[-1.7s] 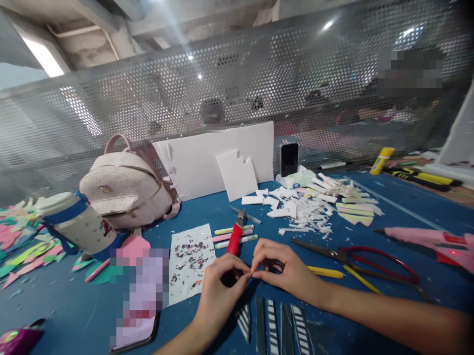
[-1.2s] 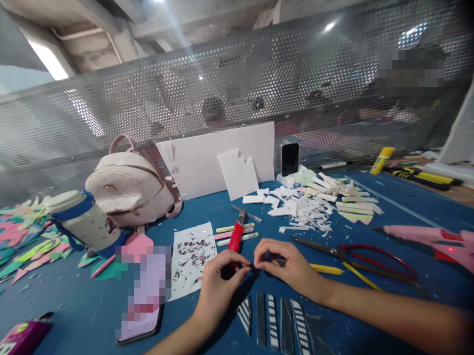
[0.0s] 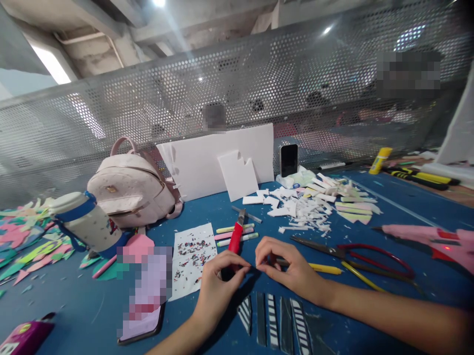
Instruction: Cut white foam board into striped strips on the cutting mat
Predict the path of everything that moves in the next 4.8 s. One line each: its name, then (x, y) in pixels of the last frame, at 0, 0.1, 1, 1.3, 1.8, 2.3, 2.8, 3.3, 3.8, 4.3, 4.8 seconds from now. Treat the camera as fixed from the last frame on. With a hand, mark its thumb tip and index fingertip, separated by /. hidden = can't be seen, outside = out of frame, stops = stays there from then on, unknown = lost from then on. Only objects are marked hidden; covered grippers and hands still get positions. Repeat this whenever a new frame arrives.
left hand: (247, 266)/(251, 270) (247, 267)/(251, 270) (246, 269)/(250, 270) (246, 268)/(249, 271) (246, 269)/(249, 269) (247, 268)/(249, 269) (248, 273)/(250, 272) (250, 275)/(249, 268) (252, 276)/(247, 264) stops

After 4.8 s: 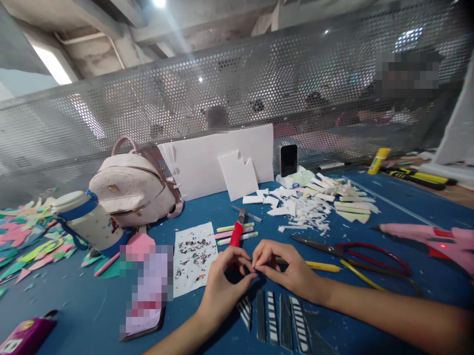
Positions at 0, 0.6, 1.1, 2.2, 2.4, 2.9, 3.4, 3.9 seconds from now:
left hand: (253, 274)/(249, 262) (254, 273)/(251, 262) (253, 273)/(250, 262) (250, 273)/(250, 261) (251, 273)/(252, 263) (251, 269)/(256, 272) (251, 273)/(251, 265) (251, 273)/(251, 265)

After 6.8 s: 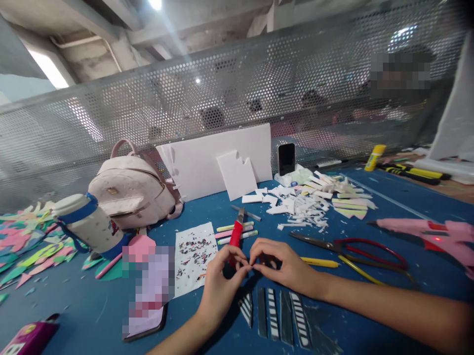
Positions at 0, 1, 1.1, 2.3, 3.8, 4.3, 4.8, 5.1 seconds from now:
left hand: (249, 265)/(245, 261) (266, 316)/(289, 318) (261, 295)/(275, 299) (247, 274)/(252, 279) (201, 242)/(204, 247) (200, 243)/(203, 247) (199, 246)/(206, 246) (204, 244)/(213, 246)
right hand: (256, 265)/(252, 268) (263, 239)/(260, 243) (266, 237)/(259, 241) (255, 272)/(257, 274) (254, 265)/(255, 270) (254, 266)/(256, 271) (252, 267)/(254, 271) (253, 267)/(257, 275)

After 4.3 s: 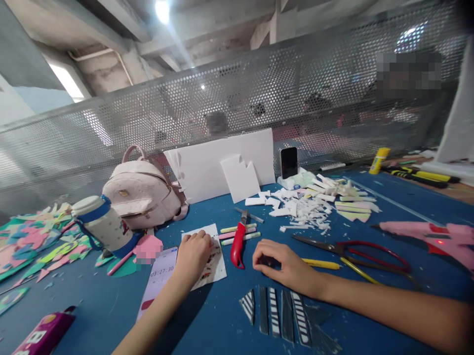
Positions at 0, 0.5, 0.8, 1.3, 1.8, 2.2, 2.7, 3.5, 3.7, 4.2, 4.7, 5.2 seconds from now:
left hand: (205, 244)/(208, 248) (204, 246)/(210, 246) (209, 244)/(217, 246) (242, 261)/(246, 264) (248, 269)/(250, 271) (250, 269)/(246, 268) (253, 269)/(248, 268) (250, 269)/(250, 270) (251, 270)/(251, 272) (251, 272)/(253, 283) (266, 302)/(269, 309) (274, 318)/(276, 330)
right hand: (256, 265)/(257, 270) (254, 266)/(256, 270) (254, 266)/(259, 274) (259, 254)/(260, 260) (261, 265)/(262, 268) (259, 264)/(261, 267) (260, 262)/(260, 266) (257, 268)/(260, 270) (257, 268)/(259, 271) (257, 274)/(256, 274) (260, 258)/(259, 259) (265, 236)/(264, 238)

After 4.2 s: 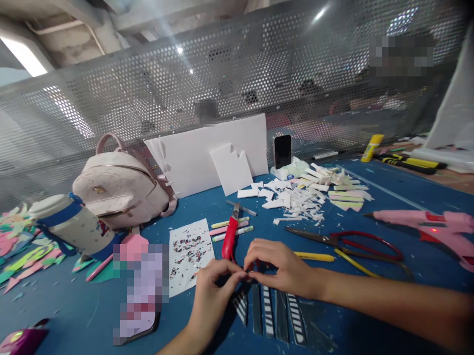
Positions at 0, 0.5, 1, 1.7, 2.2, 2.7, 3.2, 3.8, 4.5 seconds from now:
small dark craft piece: (247, 274) hidden hidden hidden hidden hidden hidden (235, 262) (241, 263)
left hand: (244, 271)/(246, 282) (260, 308)/(263, 314) (269, 328)/(271, 337) (248, 287)/(253, 294) (255, 297)/(257, 296) (174, 269)/(179, 274) (167, 271)/(173, 275) (227, 258)/(228, 262) (234, 260)/(237, 262)
right hand: (250, 274)/(249, 274) (253, 256)/(252, 257) (258, 232)/(257, 234) (249, 271)/(245, 271) (250, 271)/(250, 276) (249, 268)/(248, 272) (249, 269)/(248, 272) (249, 257)/(246, 258) (253, 255)/(255, 262)

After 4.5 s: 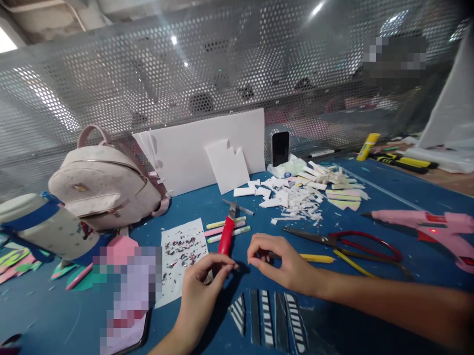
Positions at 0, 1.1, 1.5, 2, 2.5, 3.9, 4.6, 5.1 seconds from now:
left hand: (231, 265)/(234, 266) (228, 264)/(229, 266) (227, 263)/(228, 264) (225, 262)/(229, 263) (227, 262)/(228, 260) (233, 268)/(238, 269) (240, 284)/(245, 281) (233, 269)/(238, 265)
right hand: (252, 260)/(253, 267) (256, 266)/(257, 274) (256, 266)/(258, 274) (257, 265)/(260, 273) (258, 257)/(262, 266) (252, 270)/(249, 272) (252, 257)/(249, 261) (248, 273)/(245, 268)

